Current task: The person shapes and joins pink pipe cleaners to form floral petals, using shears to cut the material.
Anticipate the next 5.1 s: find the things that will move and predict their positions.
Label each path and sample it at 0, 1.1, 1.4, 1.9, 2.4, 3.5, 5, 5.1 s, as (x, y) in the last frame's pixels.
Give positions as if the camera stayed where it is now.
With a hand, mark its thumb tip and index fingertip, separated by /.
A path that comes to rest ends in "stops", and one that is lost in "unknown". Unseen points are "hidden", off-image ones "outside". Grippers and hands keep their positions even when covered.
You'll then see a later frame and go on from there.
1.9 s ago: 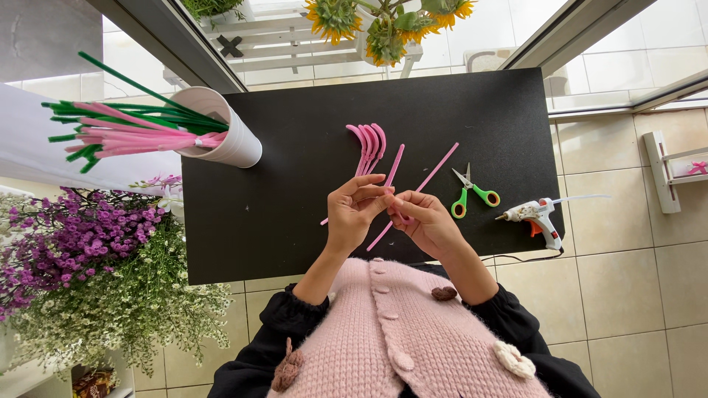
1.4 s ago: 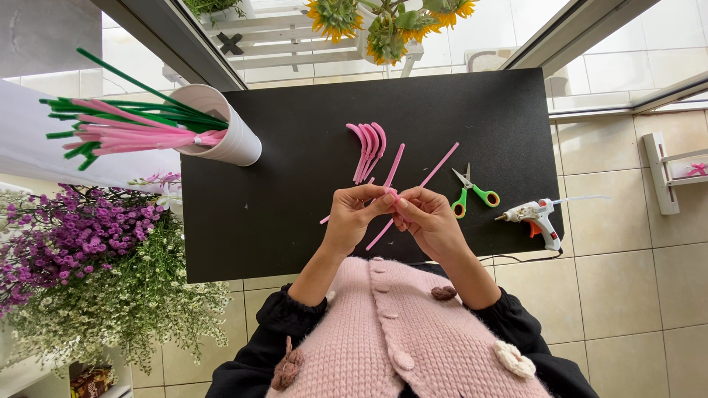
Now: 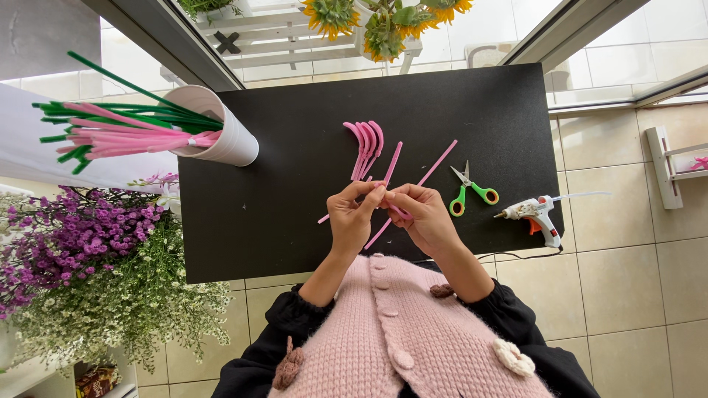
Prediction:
short folded pink pipe cleaner: (391, 205) (393, 206) (378, 191) (376, 191) (374, 194) (366, 192) (390, 177) (390, 177)
short pink pipe cleaner: (324, 218) (324, 218) (324, 218) (324, 218) (324, 218) (324, 218) (353, 196) (358, 196)
left hand: (382, 187)/(385, 185) (384, 185)/(388, 186) (367, 176)/(369, 174) (366, 174)/(368, 172) (361, 176)/(362, 174) (346, 177)/(348, 174) (346, 206)/(342, 209) (353, 205)/(350, 207)
right hand: (387, 195)/(387, 197) (389, 195)/(389, 198) (389, 191)/(387, 203) (394, 196)/(392, 203) (387, 202)/(395, 208) (386, 211)/(393, 210) (408, 179)/(413, 179) (389, 198)/(394, 192)

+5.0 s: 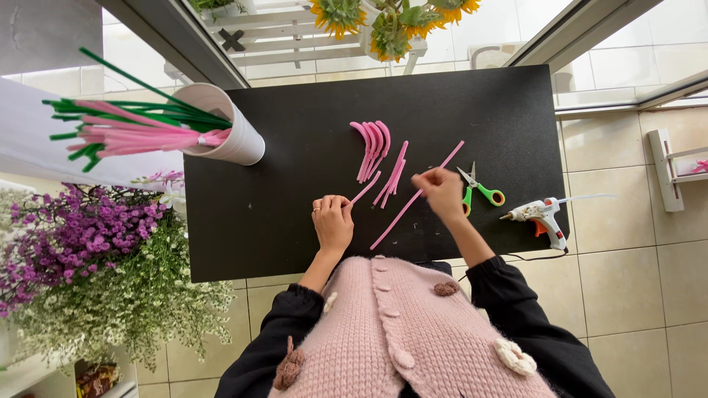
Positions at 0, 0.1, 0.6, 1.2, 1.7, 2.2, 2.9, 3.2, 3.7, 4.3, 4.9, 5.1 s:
short pink pipe cleaner: (358, 196) (364, 196) (392, 200) (391, 208) (391, 212) (380, 198) (381, 199) (380, 198) (380, 199) (383, 201) (384, 199) (372, 189)
left hand: (350, 205)/(346, 208) (358, 204)/(355, 207) (370, 191)/(366, 185) (389, 190)/(385, 184) (385, 190)/(385, 189) (365, 180)/(366, 179) (368, 182)/(368, 181) (369, 181)/(368, 180) (367, 181)/(368, 180) (376, 182)/(373, 179) (367, 180)/(365, 178) (350, 172)/(349, 171)
right hand: (413, 179)/(418, 179) (394, 198)/(399, 192) (407, 181)/(397, 182) (388, 196)/(390, 203) (386, 200)/(391, 208) (398, 199)/(389, 212) (396, 204)/(392, 208) (392, 204)/(396, 211) (392, 206)/(402, 213) (392, 206)/(405, 212) (396, 204)/(404, 210) (402, 193)/(400, 202)

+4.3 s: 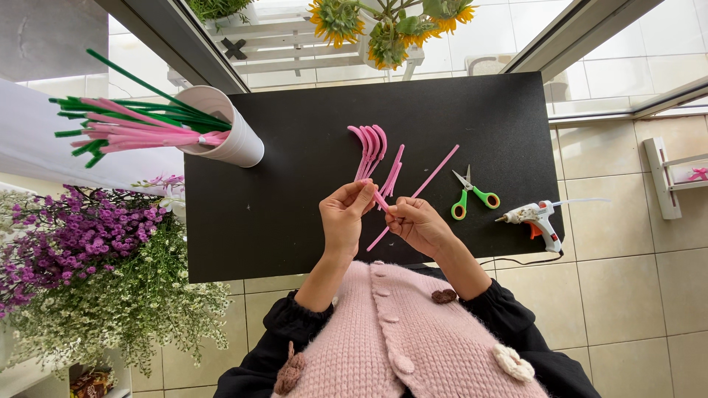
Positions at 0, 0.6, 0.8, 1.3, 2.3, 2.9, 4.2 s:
short pink pipe cleaner: (381, 201) (381, 200) (369, 189) (382, 189) (401, 197) (403, 198) (397, 196)
left hand: (373, 183)/(370, 180) (364, 181)/(363, 180) (348, 173)/(347, 172) (370, 185)/(369, 186) (403, 218)/(400, 215) (399, 215)/(399, 217) (391, 214)/(394, 219)
right hand: (389, 208)/(402, 214) (393, 206)/(401, 211) (398, 195)/(397, 204) (387, 186)/(386, 187) (400, 184)/(401, 193) (408, 181)/(408, 181) (409, 184)/(413, 166)

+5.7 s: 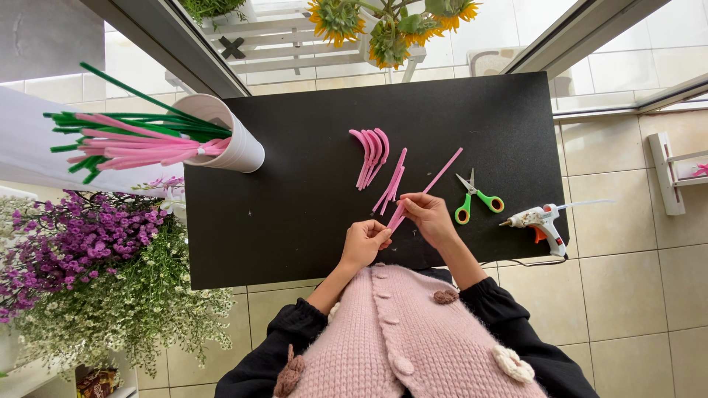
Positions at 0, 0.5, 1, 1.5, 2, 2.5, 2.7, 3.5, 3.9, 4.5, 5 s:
short pink pipe cleaner: (397, 217) (414, 172) stops
long pink pipe cleaner: (425, 191) (425, 191) (418, 206) (432, 198) (434, 191) (423, 179) (429, 171) (425, 169) (424, 160) (416, 160) (436, 168)
left hand: (392, 231)/(391, 234) (388, 217)/(376, 210) (378, 212)/(374, 205) (391, 221)/(392, 219) (381, 225)/(385, 222) (399, 229)/(401, 226) (407, 226)/(408, 226) (407, 223)/(407, 224) (403, 215)/(405, 218) (403, 219)/(406, 221) (406, 227)/(408, 228)
right hand: (405, 199)/(401, 195) (417, 168)/(421, 161) (418, 207)/(418, 207) (425, 196)/(426, 198) (442, 185)/(444, 191) (429, 186)/(423, 178) (432, 174)/(429, 166) (431, 168)/(425, 165) (399, 212)/(395, 201) (399, 221)/(397, 204) (438, 160)/(427, 166)

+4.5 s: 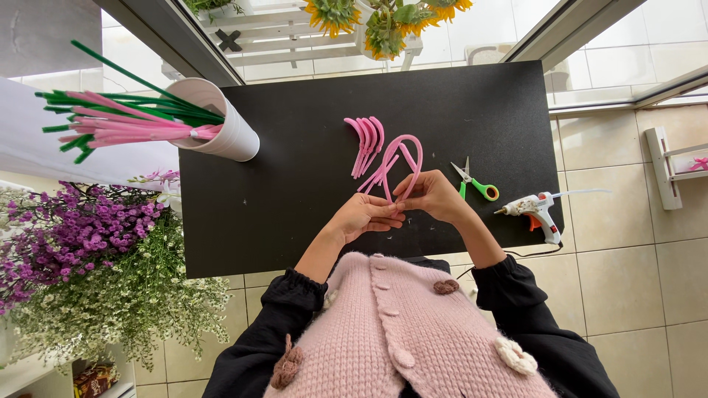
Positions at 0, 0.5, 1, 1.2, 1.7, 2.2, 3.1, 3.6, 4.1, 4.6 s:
long pink pipe cleaner: (408, 137) (428, 145) (433, 149) (434, 153) (436, 156) (422, 154) (428, 153) (431, 156) (410, 187) (407, 187)
left hand: (399, 207)/(401, 209) (402, 215)/(404, 216) (402, 223)/(406, 226) (399, 222)/(403, 225) (406, 228)/(409, 230) (397, 229)/(399, 232) (399, 226)/(403, 230) (396, 228)/(402, 231) (392, 222)/(396, 233) (389, 221)/(392, 230)
right hand: (395, 210)/(392, 193) (434, 148)/(422, 153) (438, 152)/(431, 148) (438, 154)/(431, 154) (440, 155)/(434, 145) (444, 157)/(428, 151) (436, 151)/(425, 143) (448, 141)/(427, 142) (422, 149)/(423, 145) (427, 150)/(428, 144)

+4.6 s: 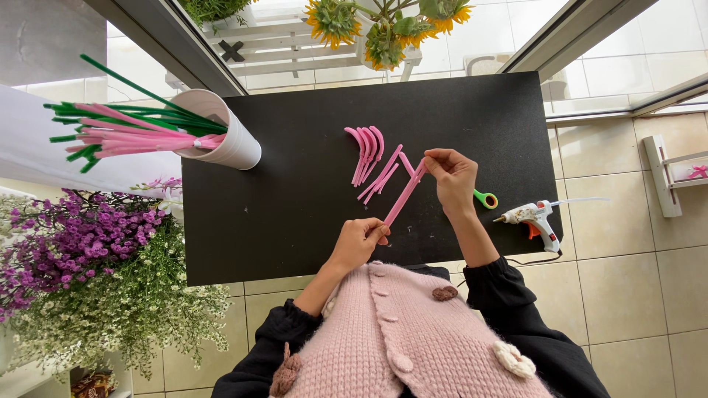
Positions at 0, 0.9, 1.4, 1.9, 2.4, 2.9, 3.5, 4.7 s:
long pink pipe cleaner: (405, 193) (373, 207) (379, 184) (387, 183) (373, 191) (357, 217) (399, 193) (400, 208)
green-handled scissors: (481, 198) (462, 192) (404, 215) (404, 199) (462, 172) (463, 180) (472, 181) (472, 181)
left hand: (387, 227)/(390, 236) (383, 185)/(398, 186) (380, 185)/(392, 191) (389, 189)/(394, 199) (369, 193)/(375, 202) (369, 192)/(383, 197) (365, 207)/(372, 215) (400, 196)/(399, 189)
right hand: (425, 157)/(426, 152) (460, 214)/(471, 189) (407, 229)/(393, 223) (405, 204)/(392, 204) (443, 181)/(451, 175) (457, 206)/(471, 185) (427, 169)/(425, 174) (399, 196)/(398, 198)

